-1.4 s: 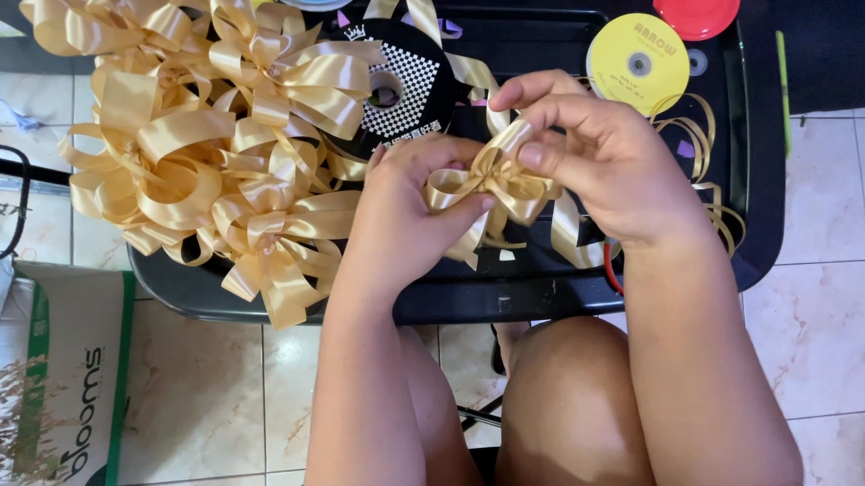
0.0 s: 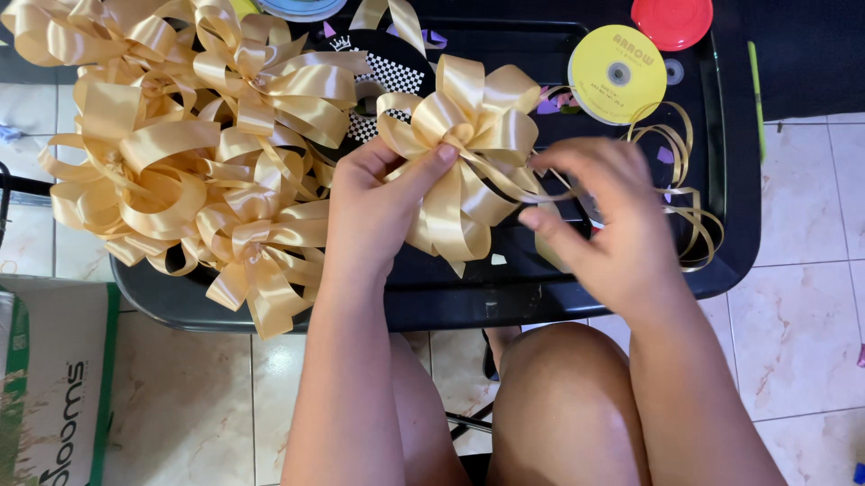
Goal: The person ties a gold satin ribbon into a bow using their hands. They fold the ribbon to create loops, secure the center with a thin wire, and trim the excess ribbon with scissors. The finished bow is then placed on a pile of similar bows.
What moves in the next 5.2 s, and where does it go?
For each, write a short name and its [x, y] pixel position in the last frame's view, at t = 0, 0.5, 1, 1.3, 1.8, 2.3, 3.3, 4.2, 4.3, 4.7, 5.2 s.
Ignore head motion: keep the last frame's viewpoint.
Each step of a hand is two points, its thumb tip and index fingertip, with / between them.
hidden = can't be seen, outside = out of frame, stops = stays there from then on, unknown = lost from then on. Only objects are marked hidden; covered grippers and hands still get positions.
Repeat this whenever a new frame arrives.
gold satin ribbon bow: [462, 151] [463, 159] [462, 163] [462, 168] [468, 199] [507, 226] [518, 226] [526, 218] stops
left hand: [449, 148]/[447, 143] [449, 147]/[451, 142] [453, 148]/[446, 151] [446, 152]/[447, 148] [437, 181]/[414, 171] [517, 203]/[517, 201] [547, 215]/[540, 217] [536, 200]/[540, 203] [536, 200]/[542, 201] [533, 208]/[544, 197] [542, 217]/[547, 195]
right hand: [529, 201]/[539, 172] [526, 248]/[522, 252] [535, 255]/[537, 257] [548, 251]/[519, 242] [533, 230]/[554, 225] [532, 217]/[546, 183] [552, 200]/[578, 166] [558, 199]/[553, 202] [559, 202]/[554, 200] [561, 200]/[560, 199] [573, 205]/[567, 203]

